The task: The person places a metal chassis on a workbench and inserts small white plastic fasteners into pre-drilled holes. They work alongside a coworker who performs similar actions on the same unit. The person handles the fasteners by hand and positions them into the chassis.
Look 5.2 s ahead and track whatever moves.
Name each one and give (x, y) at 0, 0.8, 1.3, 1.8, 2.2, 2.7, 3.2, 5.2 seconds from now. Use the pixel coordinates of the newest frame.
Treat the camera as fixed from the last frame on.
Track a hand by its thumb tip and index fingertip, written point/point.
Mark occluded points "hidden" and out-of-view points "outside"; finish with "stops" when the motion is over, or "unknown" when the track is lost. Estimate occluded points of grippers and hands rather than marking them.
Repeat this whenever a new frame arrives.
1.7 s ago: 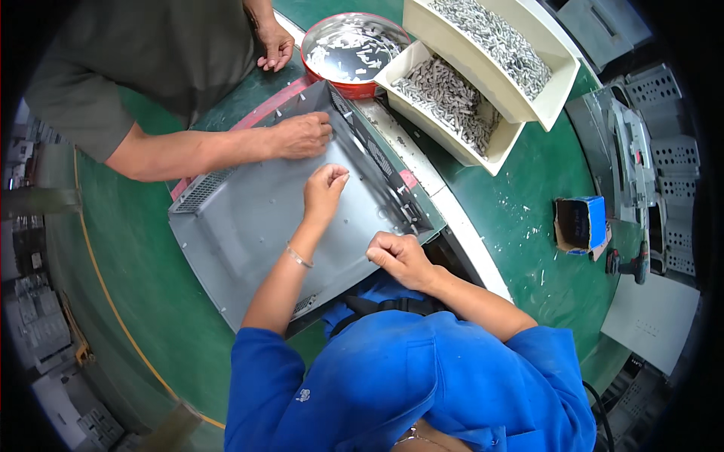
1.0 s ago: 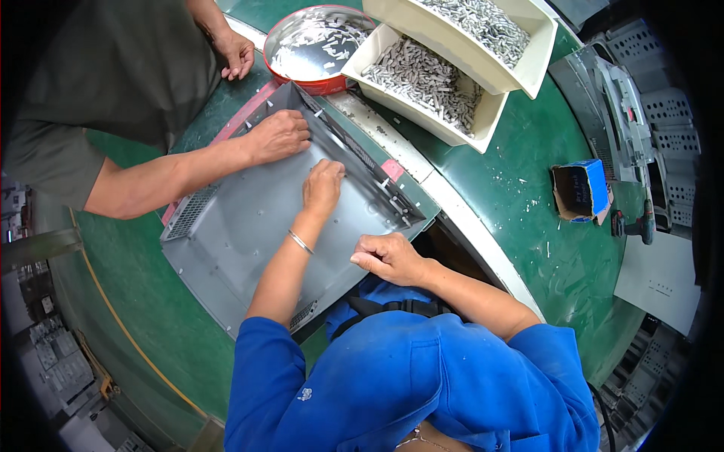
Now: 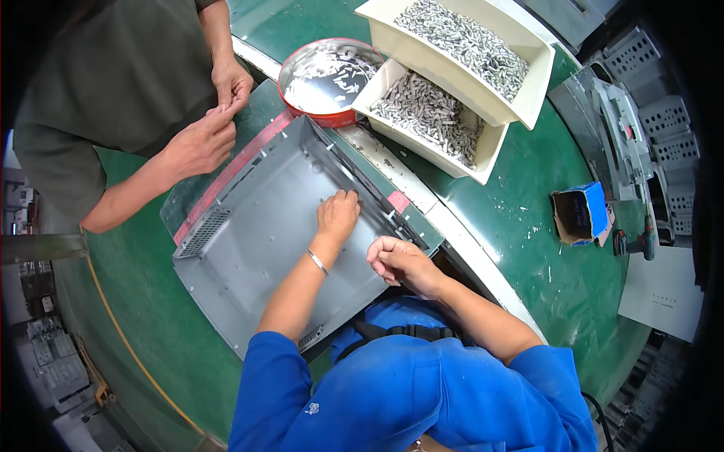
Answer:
small white plastic fastener: hidden (386, 252) (307, 191) (320, 198) stops
left hand: (357, 204)/(351, 202) (383, 255)/(387, 250) (311, 195)/(310, 194) (317, 195)/(316, 193) (316, 197)/(314, 197) (322, 196)/(317, 195) (317, 196)/(318, 195) (368, 257)/(376, 247)
right hand: (377, 261)/(370, 263) (389, 247)/(393, 274) (361, 292)/(382, 293) (361, 285)/(384, 286) (359, 286)/(382, 287) (360, 286)/(379, 286) (359, 287)/(382, 286) (377, 259)/(368, 231)

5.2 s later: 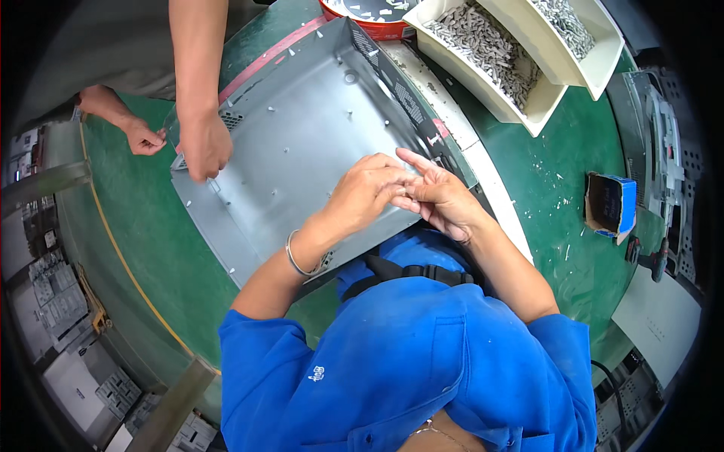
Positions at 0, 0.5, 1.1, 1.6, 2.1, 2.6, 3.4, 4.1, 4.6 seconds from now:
small white plastic fastener: (408, 181) (369, 174) (370, 171) (368, 174) (364, 177) hidden hidden hidden hidden
small white plastic fastener: hidden hidden hidden hidden (402, 158) (299, 214) (260, 260) (325, 239) (325, 240)
left hand: (399, 183)/(411, 173) (365, 171)/(365, 167) (366, 171)/(366, 167) (375, 169)/(367, 168) (362, 157)/(352, 150) (291, 223)/(290, 214) (267, 259)/(249, 255) (232, 287)/(233, 282) (235, 278)/(235, 274)
right hand: (410, 186)/(401, 153) (429, 174)/(417, 157) (432, 171)/(420, 157) (429, 167)/(418, 152) (401, 163)/(388, 153) (300, 208)/(289, 206) (259, 259)/(263, 257) (329, 236)/(325, 236) (327, 237)/(325, 235)

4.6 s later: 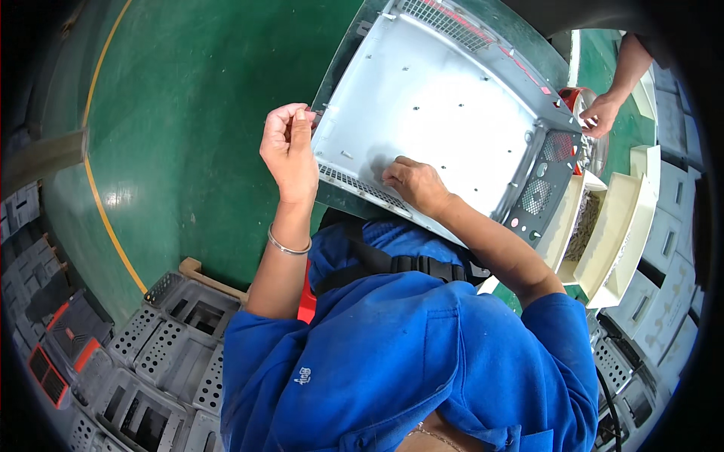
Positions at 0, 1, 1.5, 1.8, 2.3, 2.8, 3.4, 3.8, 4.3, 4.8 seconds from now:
right hand: (389, 182)/(390, 178) (341, 154)/(342, 153) (329, 149)/(329, 149) (328, 149)/(327, 147) (328, 149)/(328, 142) (330, 149)/(333, 146) (328, 155)/(325, 151) (328, 153)/(328, 148) (320, 154)/(329, 151) (376, 141)/(367, 141)

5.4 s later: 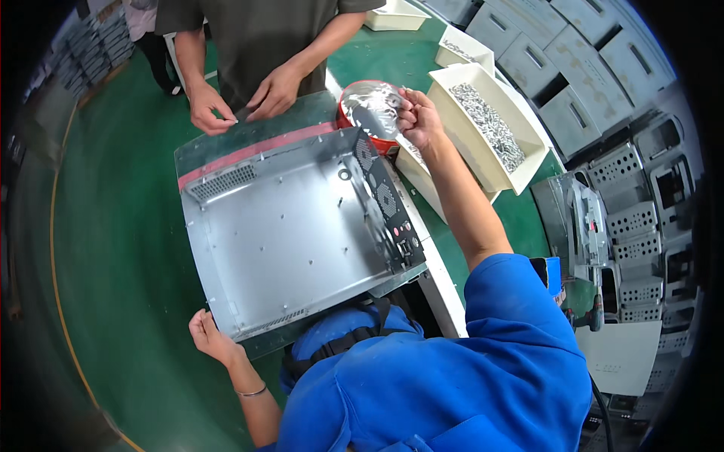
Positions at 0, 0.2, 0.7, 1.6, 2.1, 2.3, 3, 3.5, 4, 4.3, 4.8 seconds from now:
left hand: (204, 313)/(203, 310) (206, 313)/(205, 309) (208, 311)/(207, 307) (229, 331)/(228, 330) (231, 330)/(232, 329) (232, 330)/(232, 329) (233, 328)/(232, 327) (231, 328)/(230, 327) (227, 331)/(225, 328) (223, 333)/(218, 332) (241, 347)/(229, 345)
right hand: (411, 89)/(404, 91) (464, 86)/(451, 83) (290, 231)/(275, 217) (254, 311)/(250, 312) (253, 316)/(252, 318) (253, 315)/(252, 317) (251, 322)/(252, 312) (251, 322)/(251, 315) (253, 318)/(245, 312) (307, 228)/(299, 226) (382, 136)/(371, 131)

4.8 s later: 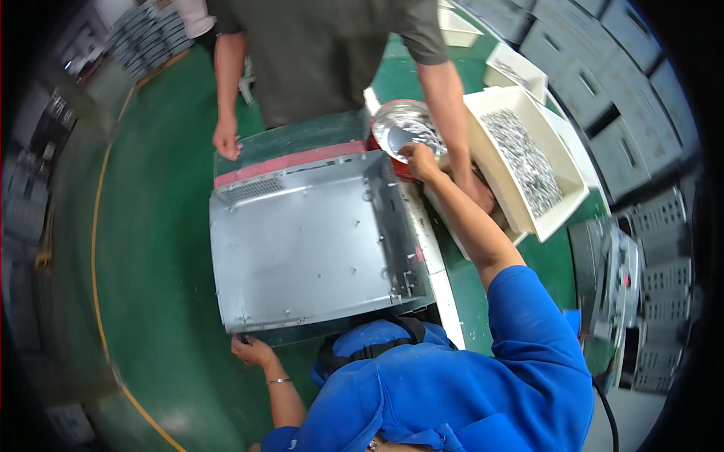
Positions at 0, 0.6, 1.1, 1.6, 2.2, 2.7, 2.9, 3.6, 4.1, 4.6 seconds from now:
small white plastic fastener: hidden hidden hidden (295, 338) (256, 347) (252, 328) (250, 326) (250, 325) hidden hidden
left hand: (247, 339)/(236, 335) (282, 365)/(279, 360) (252, 360)/(248, 356) (298, 341)/(289, 330) (258, 347)/(256, 347) (253, 332)/(251, 332) (251, 328)/(250, 328) (246, 325)/(249, 323) (245, 328)/(252, 325) (246, 342)/(253, 336)
right hand: (411, 159)/(401, 153) (419, 146)/(418, 148) (399, 113)/(398, 121) (293, 336)/(300, 341) (291, 309)/(302, 316) (310, 301)/(313, 304) (310, 301)/(313, 305) (311, 300)/(314, 304) (331, 225)/(328, 228) (412, 149)/(405, 144)

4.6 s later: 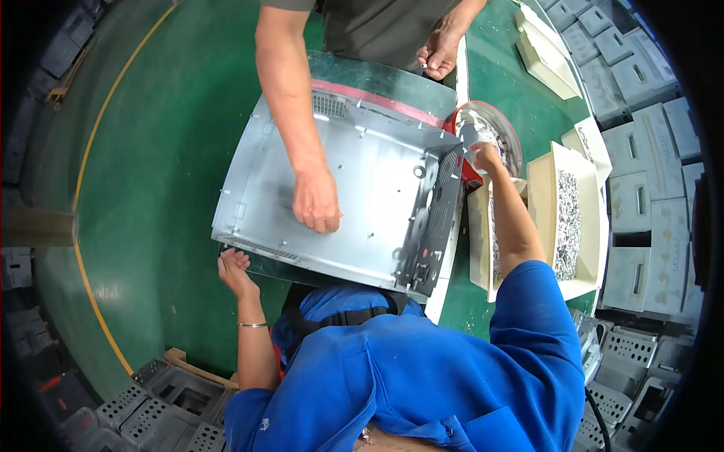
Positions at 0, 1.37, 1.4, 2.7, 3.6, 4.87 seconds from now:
left hand: (223, 252)/(232, 249) (227, 236)/(227, 237) stops
right hand: (475, 154)/(471, 146) (316, 178)/(311, 174) (316, 178)/(310, 174) (319, 174)/(316, 169) (305, 185)/(314, 171) unknown

